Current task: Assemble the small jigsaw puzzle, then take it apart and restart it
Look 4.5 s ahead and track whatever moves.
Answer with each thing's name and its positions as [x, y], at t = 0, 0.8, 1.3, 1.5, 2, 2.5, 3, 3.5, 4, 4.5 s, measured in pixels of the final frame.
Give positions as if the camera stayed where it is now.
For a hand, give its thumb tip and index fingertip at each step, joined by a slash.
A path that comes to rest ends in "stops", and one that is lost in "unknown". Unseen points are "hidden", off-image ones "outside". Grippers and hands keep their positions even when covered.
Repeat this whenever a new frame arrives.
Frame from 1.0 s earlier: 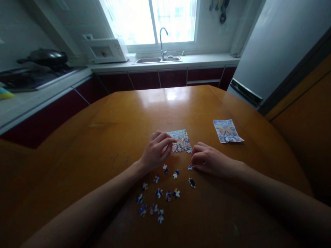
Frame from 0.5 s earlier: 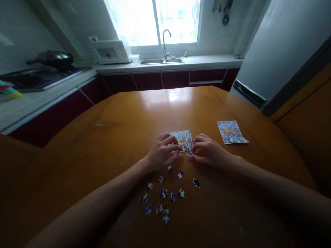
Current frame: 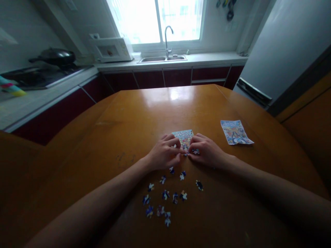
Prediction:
left hand: [181, 155]/[187, 156] [181, 154]/[187, 154] [183, 157]/[190, 156] [183, 157]/[190, 155] [181, 156]/[189, 154] [181, 155]/[187, 155] [182, 157]/[189, 155] [181, 149]/[185, 149] [177, 140]/[181, 141] [178, 141]/[181, 142]
right hand: [190, 154]/[191, 156] [195, 141]/[194, 147] [204, 127]/[200, 136] [204, 127]/[200, 136] [203, 128]/[199, 136] [202, 128]/[199, 137] [202, 129]/[199, 137] [201, 130]/[199, 137] [187, 165]/[187, 167] [185, 173]/[186, 175]

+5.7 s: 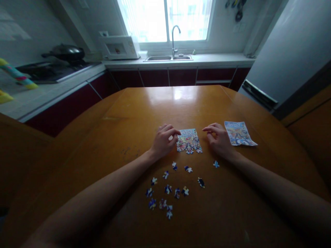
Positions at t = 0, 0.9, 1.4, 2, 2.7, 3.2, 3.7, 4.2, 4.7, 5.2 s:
navy jigsaw piece with white streak: [168, 189] [168, 189] [168, 189] [168, 191] [169, 188] [188, 154] [197, 148] [195, 150] [197, 162] [196, 162]
left hand: [177, 134]/[180, 137] [176, 132]/[179, 135] [176, 133]/[180, 135] [176, 133]/[180, 136] [176, 133]/[180, 136] [177, 134]/[181, 137] [181, 139]/[184, 142] [188, 148]/[189, 145] [185, 143]/[187, 145] [185, 143]/[187, 146]
right hand: [208, 133]/[203, 132] [182, 176]/[180, 179] [178, 198]/[178, 196] [171, 188]/[169, 193] [172, 190]/[172, 190] [190, 157]/[188, 156] [199, 148]/[197, 148] [196, 153]/[196, 151] [202, 157]/[201, 158] [201, 164]/[200, 164]

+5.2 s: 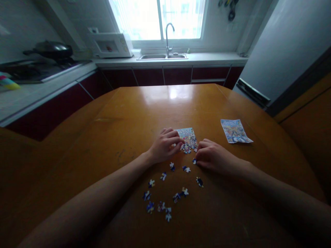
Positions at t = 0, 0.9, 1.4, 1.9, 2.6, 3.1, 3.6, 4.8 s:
navy jigsaw piece with white streak: [194, 161] [196, 162] [195, 158] [193, 151] [193, 155] [193, 159] [192, 159] [182, 152]
left hand: [182, 143]/[184, 145] [182, 143]/[184, 146] [183, 143]/[184, 146] [184, 150]/[189, 150] [185, 148]/[188, 149] [183, 144]/[186, 146] [182, 142]/[184, 144] [177, 144]/[176, 150]
right hand: [199, 163]/[198, 164] [199, 161]/[199, 160] [199, 160]/[199, 161] [196, 151]/[195, 152] [196, 155]/[195, 156] [195, 162]/[197, 162] [195, 157]/[192, 160] [184, 153]/[184, 154]

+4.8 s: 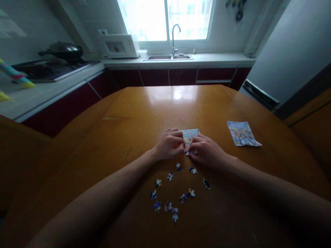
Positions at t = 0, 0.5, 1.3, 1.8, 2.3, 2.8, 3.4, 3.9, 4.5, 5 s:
navy jigsaw piece with white streak: [188, 153] [189, 154] [194, 161] [189, 153] [199, 151] [199, 152] [190, 153] stops
left hand: [184, 144]/[182, 151] [185, 144]/[182, 150] [185, 142]/[184, 148] [185, 143]/[184, 149] [185, 143]/[184, 149] [186, 143]/[185, 149] [185, 143]/[184, 149] [186, 150]/[185, 155] [186, 151]/[186, 156] [186, 148]/[187, 153]
right hand: [191, 153]/[190, 155] [191, 155]/[191, 157] [196, 160]/[192, 163] [191, 153]/[191, 155] [201, 152]/[200, 153] [202, 153]/[201, 154] [191, 153]/[190, 155] [191, 153]/[190, 156] [200, 143]/[198, 144] [199, 146]/[193, 147]

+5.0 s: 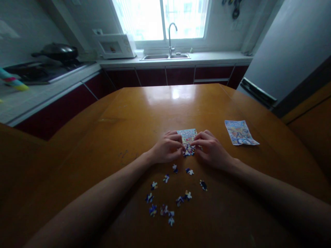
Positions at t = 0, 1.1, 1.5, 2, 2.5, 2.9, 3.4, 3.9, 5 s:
dark blue jigsaw piece: [149, 198] [149, 198] [149, 198] [149, 198] [149, 198] [151, 199] [190, 164] [199, 161] [195, 152]
left hand: [182, 149]/[183, 154] [183, 152]/[185, 156] [182, 142]/[180, 148] [178, 137]/[177, 142] [177, 135]/[178, 141] [177, 135]/[178, 141] [178, 135]/[177, 141] [178, 135]/[179, 141] [187, 151]/[193, 152]
right hand: [196, 147]/[190, 148] [193, 153]/[186, 158] [194, 149]/[187, 150] [194, 147]/[189, 147] [156, 199]/[158, 200] [153, 202]/[153, 199] [191, 167]/[190, 164] [205, 157]/[196, 160] [199, 152]/[198, 153]

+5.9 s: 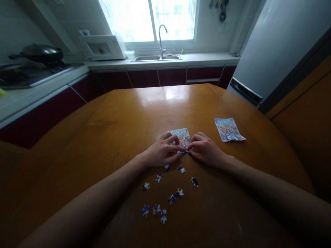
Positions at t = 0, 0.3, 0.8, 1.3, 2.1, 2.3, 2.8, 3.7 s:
left hand: [181, 156]/[187, 152] [180, 156]/[187, 152] [176, 147]/[183, 147] [172, 138]/[177, 139] [172, 138]/[176, 139] [168, 133]/[172, 134] [169, 152]/[171, 146] [154, 217]/[158, 211]
right hand: [189, 151]/[188, 153] [189, 151]/[189, 153] [194, 150]/[189, 154] [194, 150]/[187, 154] [192, 149]/[186, 153] [194, 145]/[188, 149] [196, 142]/[192, 146] [197, 142]/[193, 145]

